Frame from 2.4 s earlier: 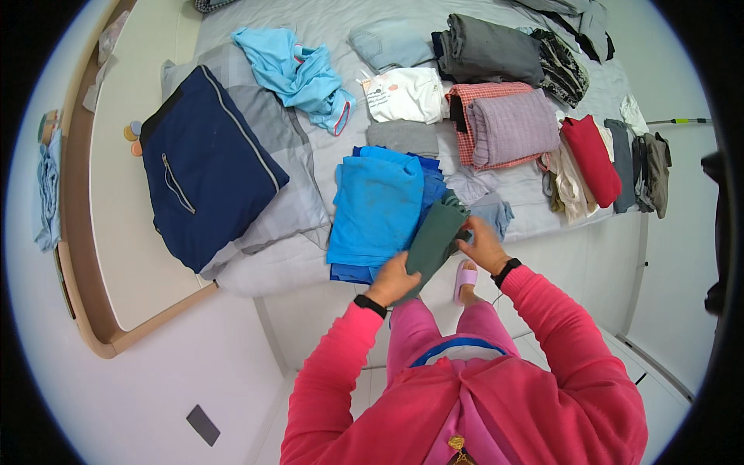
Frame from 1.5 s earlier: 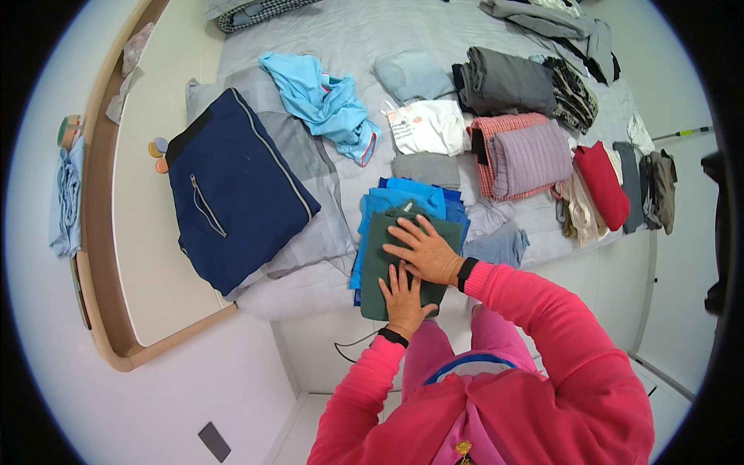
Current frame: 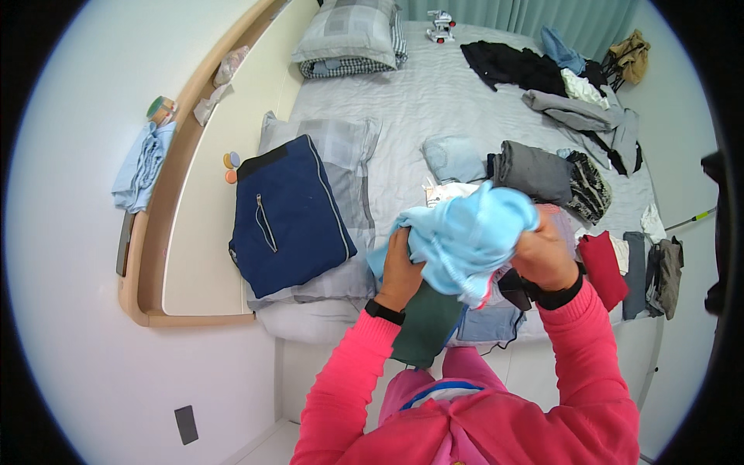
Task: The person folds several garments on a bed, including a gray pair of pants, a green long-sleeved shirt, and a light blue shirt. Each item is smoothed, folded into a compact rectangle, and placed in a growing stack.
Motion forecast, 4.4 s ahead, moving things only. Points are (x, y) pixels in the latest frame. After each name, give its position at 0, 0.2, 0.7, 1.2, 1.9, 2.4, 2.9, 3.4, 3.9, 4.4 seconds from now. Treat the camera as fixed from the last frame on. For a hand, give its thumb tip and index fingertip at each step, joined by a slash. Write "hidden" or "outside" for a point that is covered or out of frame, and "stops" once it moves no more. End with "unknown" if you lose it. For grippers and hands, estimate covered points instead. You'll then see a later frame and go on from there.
light blue polo shirt with red trim: (463, 238) (522, 202) (498, 292) (443, 289) (427, 304) (420, 285) (428, 281) (432, 278) (429, 281) (434, 293)
left hand: (426, 248)/(411, 219) (407, 239)/(400, 219) (330, 340)/(359, 308) (374, 259)/(390, 256) (363, 256)/(385, 250) (351, 249)/(339, 232) (459, 339)/(456, 327) (416, 293)/(422, 280) (440, 333)/(426, 306) (424, 320)/(426, 300)
right hand: (517, 236)/(488, 218) (661, 255)/(643, 197) unknown

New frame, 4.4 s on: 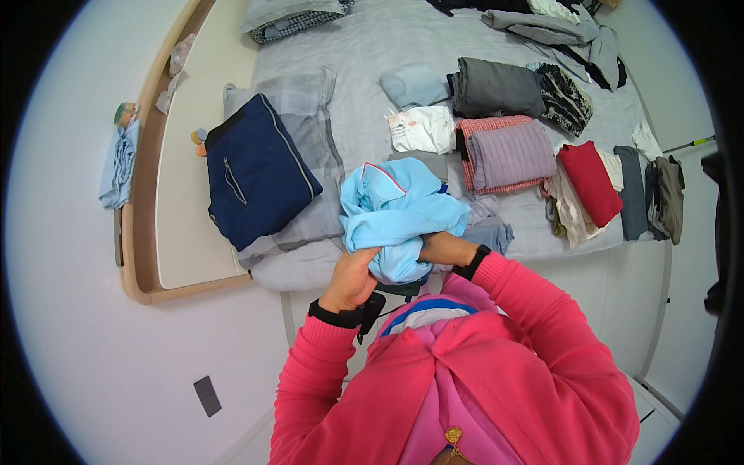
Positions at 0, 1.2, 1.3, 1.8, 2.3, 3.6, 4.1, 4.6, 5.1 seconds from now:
light blue polo shirt with red trim: (398, 215) (370, 216) (371, 215) (390, 215) (387, 216) (388, 219) (393, 226) (383, 219) (401, 231)
left hand: (376, 238)/(381, 219) (330, 194)/(347, 183) (336, 195)/(356, 184) (396, 242)/(387, 208) (343, 209)/(363, 188) (354, 229)/(360, 208) (378, 249)/(372, 218) (363, 249)/(364, 219) (386, 295)/(380, 243)
right hand: (412, 243)/(403, 213) (411, 197)/(402, 191) (392, 219)/(382, 214) (402, 182)/(389, 184) (402, 201)/(394, 205) (404, 225)/(400, 214) (404, 184)/(390, 192) (418, 217)/(407, 215) (442, 213)/(422, 207)

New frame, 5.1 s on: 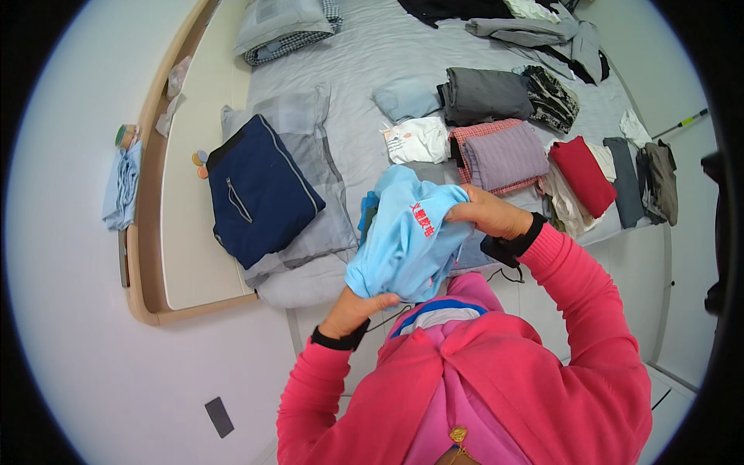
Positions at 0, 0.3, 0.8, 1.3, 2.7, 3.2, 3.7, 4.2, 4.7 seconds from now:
light blue polo shirt with red trim: (407, 236) (420, 240) (437, 241) (437, 242) (435, 243) (437, 242) (435, 233) (400, 233) (421, 230)
left hand: (397, 298)/(388, 250) (423, 307)/(410, 263) (434, 309)/(426, 279) (436, 309)/(428, 280) (427, 313)/(414, 272) (422, 313)/(407, 269) (388, 291)/(387, 262) (334, 221)/(336, 211) (440, 276)/(443, 249)
right hand: (445, 214)/(425, 211) (459, 193)/(436, 199) (479, 198)/(443, 202) (477, 196)/(443, 196) (468, 187)/(451, 195) (471, 186)/(456, 193) (469, 189)/(447, 189) (447, 230)/(427, 231) (430, 205)/(404, 190)

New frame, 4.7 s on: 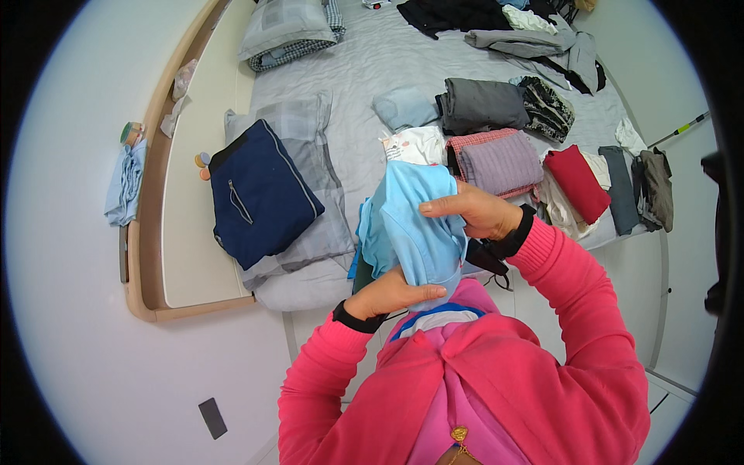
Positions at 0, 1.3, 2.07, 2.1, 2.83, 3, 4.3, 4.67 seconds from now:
light blue polo shirt with red trim: (416, 230) (335, 154) (416, 196) (415, 197) (393, 209) (386, 215) (343, 234) (391, 247)
left hand: (435, 276)/(438, 251) (202, 224)/(195, 196) (335, 249)/(320, 232) (357, 250)/(340, 231) (323, 207)/(311, 201) (359, 212)/(344, 175) (264, 236)/(251, 218) (382, 245)/(374, 220)
right hand: (425, 205)/(400, 192) (429, 3)/(406, 6) (454, 65)/(426, 62) (448, 67)/(420, 65) (411, 93)/(399, 100) (352, 146)/(347, 142) (416, 183)/(406, 183) (389, 216)/(380, 202)

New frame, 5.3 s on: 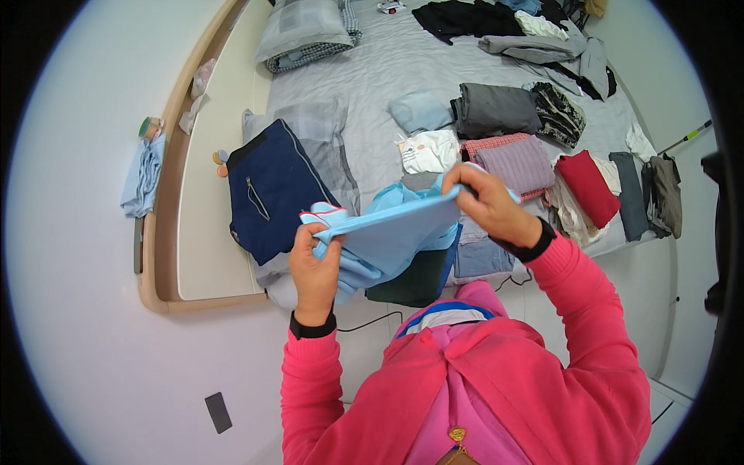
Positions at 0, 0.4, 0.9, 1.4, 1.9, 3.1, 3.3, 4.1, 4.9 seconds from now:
light blue polo shirt with red trim: (386, 235) (385, 235) (352, 156) (393, 278) (435, 248) (439, 264) (417, 263) (419, 293) (408, 273)
left hand: (340, 237)/(329, 231) (340, 229)/(324, 226) (130, 236)/(129, 229) (118, 274)/(130, 262) (358, 219)/(365, 195) (407, 309)/(426, 298) (362, 295)/(379, 273) (363, 285)/(388, 272) (330, 252)/(344, 240)
right hand: (461, 200)/(448, 196) (424, 271)/(420, 252) (617, 35)/(596, 12) unknown

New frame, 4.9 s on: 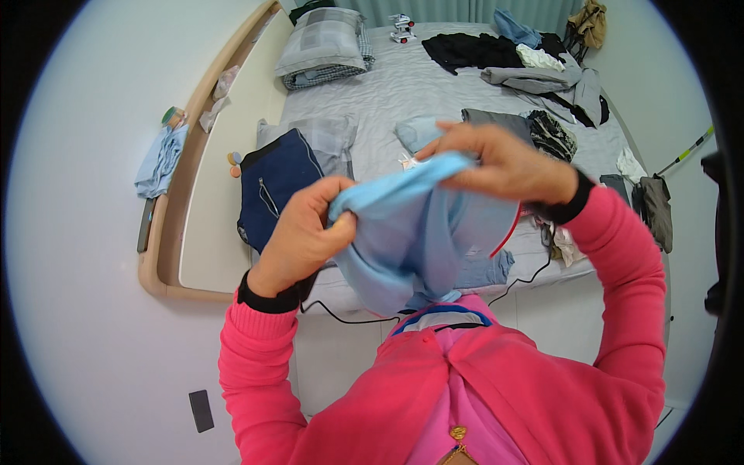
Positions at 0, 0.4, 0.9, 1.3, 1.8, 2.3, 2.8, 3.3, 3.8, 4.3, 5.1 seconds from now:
light blue polo shirt with red trim: (418, 232) (460, 133) (526, 163) (564, 171) (514, 161) (488, 195) (432, 114) (413, 220) (411, 241) (417, 230) (419, 213)
left hand: (351, 215)/(364, 206) (337, 176)/(347, 161) (376, 206)/(384, 186) (487, 277)/(485, 237) (293, 154)/(300, 146) (242, 175)/(244, 151) (256, 80)/(262, 71) (307, 257)/(313, 249) (329, 289)/(335, 283) (401, 291)/(409, 282) (394, 288)/(406, 267)
right hand: (435, 189)/(431, 171) (486, 33)/(493, 16) (595, 35)/(596, 25) (600, 50)/(601, 37) (637, 96)/(644, 86) (640, 128)/(642, 110) (524, 16)/(525, 3) (475, 296)/(460, 286) (435, 337)/(422, 329) (435, 334)/(424, 325) (458, 276)/(442, 272)

